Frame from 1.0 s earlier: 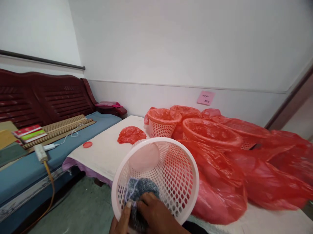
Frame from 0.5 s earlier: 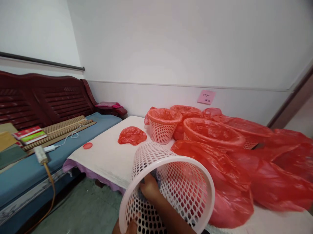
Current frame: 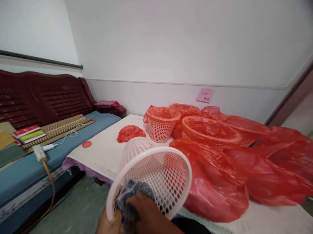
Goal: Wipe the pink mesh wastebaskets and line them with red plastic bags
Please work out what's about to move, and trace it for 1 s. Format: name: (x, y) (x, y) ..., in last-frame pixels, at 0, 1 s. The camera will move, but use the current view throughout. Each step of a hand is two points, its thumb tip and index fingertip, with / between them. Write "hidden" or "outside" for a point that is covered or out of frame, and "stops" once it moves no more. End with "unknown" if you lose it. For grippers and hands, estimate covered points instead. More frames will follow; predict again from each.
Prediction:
gray-blue cleaning cloth: (132, 198) (156, 174)
right hand: (136, 216)/(129, 203) (148, 181)/(145, 174)

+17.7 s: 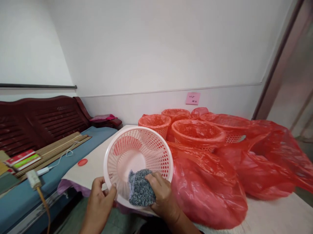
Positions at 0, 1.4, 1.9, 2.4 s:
pale pink mesh wastebasket: (137, 165) (128, 181) (132, 180) (135, 180)
gray-blue cleaning cloth: (142, 187) (134, 186) (158, 161) (123, 185)
left hand: (118, 180)/(111, 179) (105, 188)/(114, 188) unknown
right hand: (146, 189)/(145, 177) (127, 202)/(130, 176) (159, 175)/(155, 161) (122, 207)/(118, 199)

